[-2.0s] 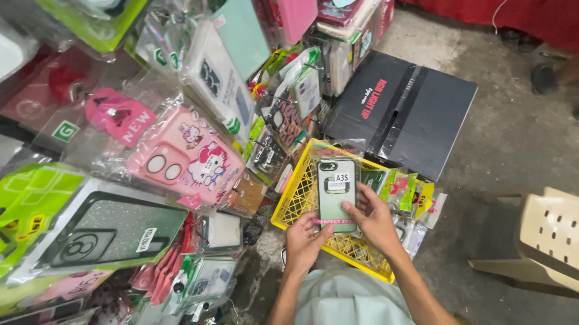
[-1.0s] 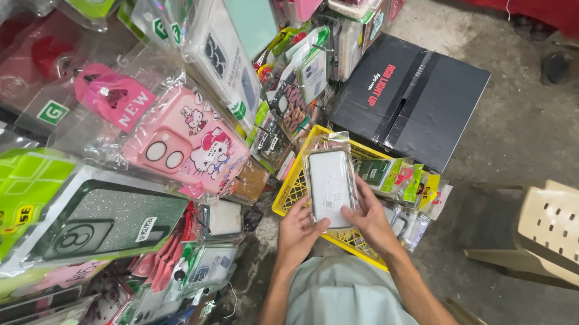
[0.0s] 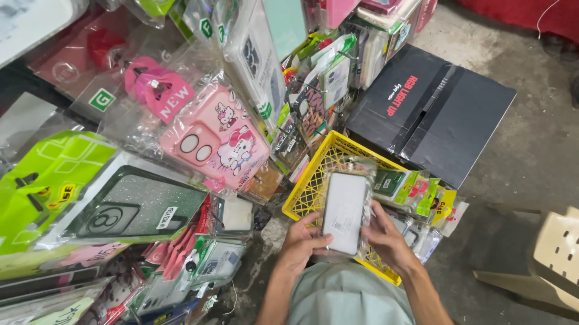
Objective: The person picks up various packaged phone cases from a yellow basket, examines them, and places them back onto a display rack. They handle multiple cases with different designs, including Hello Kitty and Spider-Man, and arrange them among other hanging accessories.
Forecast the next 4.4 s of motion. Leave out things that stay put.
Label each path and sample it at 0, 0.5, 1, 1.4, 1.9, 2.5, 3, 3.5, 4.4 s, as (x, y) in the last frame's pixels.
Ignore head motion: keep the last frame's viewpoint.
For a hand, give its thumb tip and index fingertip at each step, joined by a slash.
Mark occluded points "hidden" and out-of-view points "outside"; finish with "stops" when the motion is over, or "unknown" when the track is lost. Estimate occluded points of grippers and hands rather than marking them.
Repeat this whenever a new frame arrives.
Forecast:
green-edged A3S phone case: (346, 211) (357, 167) (330, 120) (328, 120) (309, 108) (313, 105) stops
teal phone case in lime packet: (391, 183) (391, 183) (391, 183) (391, 183) (391, 183) (386, 179) (375, 180) (358, 212) (352, 191)
left hand: (331, 237)/(329, 213) (326, 223)/(322, 210) (328, 246)/(321, 226) (328, 245)/(323, 225) (327, 243)/(322, 225) (325, 245)/(323, 227) (324, 242)/(322, 226) (317, 226)/(321, 222) (343, 224)/(332, 201)
right hand: (358, 237)/(362, 201) (338, 188)/(368, 144) (321, 148)/(333, 89) (322, 150)/(340, 85) (300, 131)/(320, 73) (383, 196)/(395, 170) (384, 191)/(382, 178) (384, 200)/(376, 193) (355, 226)/(356, 212)

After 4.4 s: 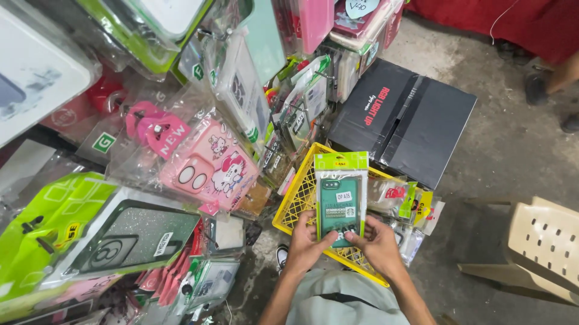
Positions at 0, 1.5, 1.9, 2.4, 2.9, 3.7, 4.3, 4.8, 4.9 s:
teal phone case in lime packet: (340, 202) (334, 111) (338, 106) (337, 103) (320, 95) stops
left hand: (335, 235)/(321, 213) (312, 260)/(308, 238) (312, 261)/(309, 241) (312, 258)/(310, 238) (312, 257)/(312, 239) (312, 261)/(311, 240) (312, 261)/(311, 240) (315, 254)/(303, 231) (325, 253)/(308, 219)
right hand: (346, 236)/(346, 221) (327, 142)/(339, 87) (331, 140)/(344, 87) (334, 138)/(343, 82) (312, 127)/(325, 74) (373, 201)/(372, 181) (382, 233)/(371, 202) (368, 219)/(353, 210) (359, 233)/(338, 226)

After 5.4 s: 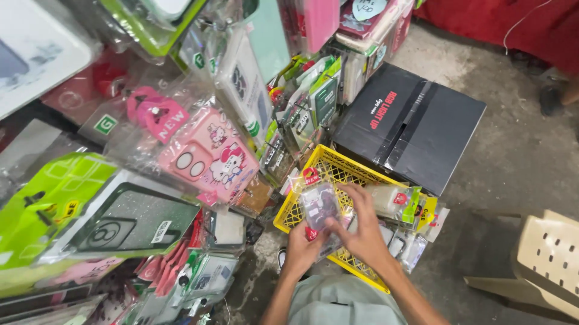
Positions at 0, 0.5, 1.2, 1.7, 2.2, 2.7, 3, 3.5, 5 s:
translucent purplish phone case with red tag: (320, 207) (328, 209) (321, 209) (286, 216) (269, 216) (257, 204) (260, 192) stops
dark phone case with A76 sticker: (386, 238) (386, 238) (386, 238) (386, 238) (386, 238) (386, 238) (386, 238) (371, 228) (338, 203)
left hand: (328, 230)/(328, 220) (316, 245)/(312, 214) (313, 248)/(314, 250) (300, 246)/(298, 243) (290, 245)/(287, 240) (269, 222)/(261, 215) (300, 235)/(288, 224) (332, 241)/(334, 230) (331, 219)/(331, 205)
right hand: (330, 219)/(344, 187) (314, 232)/(333, 189) (301, 236)/(329, 198) (279, 249)/(293, 202) (260, 233)/(255, 192) (251, 217)/(255, 183) (318, 208)/(321, 188) (382, 254)/(376, 234) (368, 237)/(366, 218)

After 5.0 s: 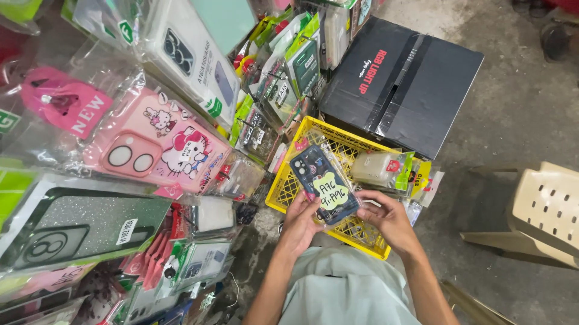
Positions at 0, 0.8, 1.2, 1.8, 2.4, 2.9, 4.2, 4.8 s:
dark phone case with A76 sticker: (323, 183) (329, 187) (328, 186) (342, 114) (322, 80) (312, 68) (307, 66) (307, 66)
black graffiti-patterned phone case: hidden hidden (375, 209) (375, 209) (375, 209) (375, 209) (334, 193) (327, 199)
left hand: (319, 199)/(319, 184) (333, 217)/(324, 190) (332, 216)/(322, 189) (319, 224)/(312, 202) (310, 239)/(300, 220) (306, 235)/(298, 217) (324, 214)/(325, 206) (320, 210)/(320, 207)
right hand: (359, 213)/(355, 194) (355, 213)/(362, 189) (347, 213)/(364, 179) (336, 151)/(360, 91) (322, 117)/(332, 53) (307, 104)/(322, 44) (357, 196)/(347, 183) (344, 219)/(347, 201)

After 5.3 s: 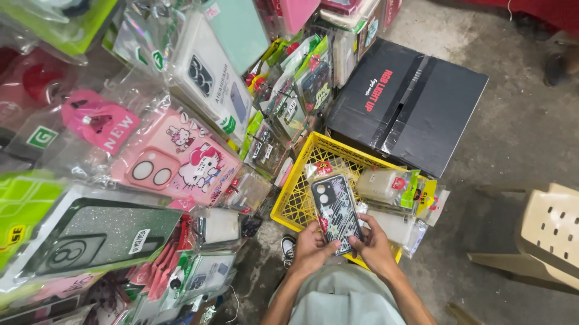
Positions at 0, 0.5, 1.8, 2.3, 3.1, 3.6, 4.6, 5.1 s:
black graffiti-patterned phone case: (336, 213) (340, 206) (321, 87) (316, 86) stops
clear whitish phone case with red tag: (379, 184) (379, 184) (379, 184) (379, 184) (370, 185) (343, 196) (323, 205) (335, 213)
left hand: (339, 242)/(334, 224) (339, 246)/(330, 218) (321, 249)/(313, 232) (321, 247)/(316, 230) (323, 246)/(317, 230) (337, 220)/(312, 191) (322, 235)/(316, 217) (317, 235)/(323, 223)
right hand: (349, 237)/(353, 217) (324, 226)/(350, 186) (319, 125)/(333, 73) (376, 211)/(375, 174) (368, 180)/(369, 177) (348, 178)/(347, 177) (334, 232)/(335, 207) (325, 238)/(328, 196)

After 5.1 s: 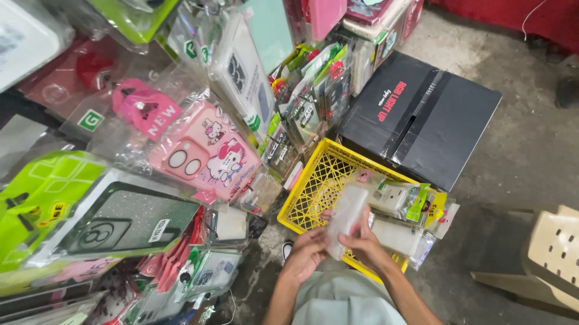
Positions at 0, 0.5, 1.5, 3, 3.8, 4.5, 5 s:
clear whitish phone case with red tag: (346, 217) (324, 133) (306, 120) stops
clear phone case with white insert card: (395, 237) (395, 237) (395, 237) (360, 228) (334, 238) (345, 196) (315, 219)
left hand: (327, 238)/(333, 227) (317, 250)/(312, 239) (330, 249)/(328, 238) (346, 242)/(343, 229) (325, 225)/(323, 209) (326, 227)/(320, 203) (290, 221)/(291, 207)
right hand: (337, 240)/(340, 200) (314, 167)/(329, 117) (361, 178)/(364, 157) (382, 207)/(381, 189) (346, 208)/(343, 192) (376, 219)/(381, 197) (334, 242)/(353, 202)

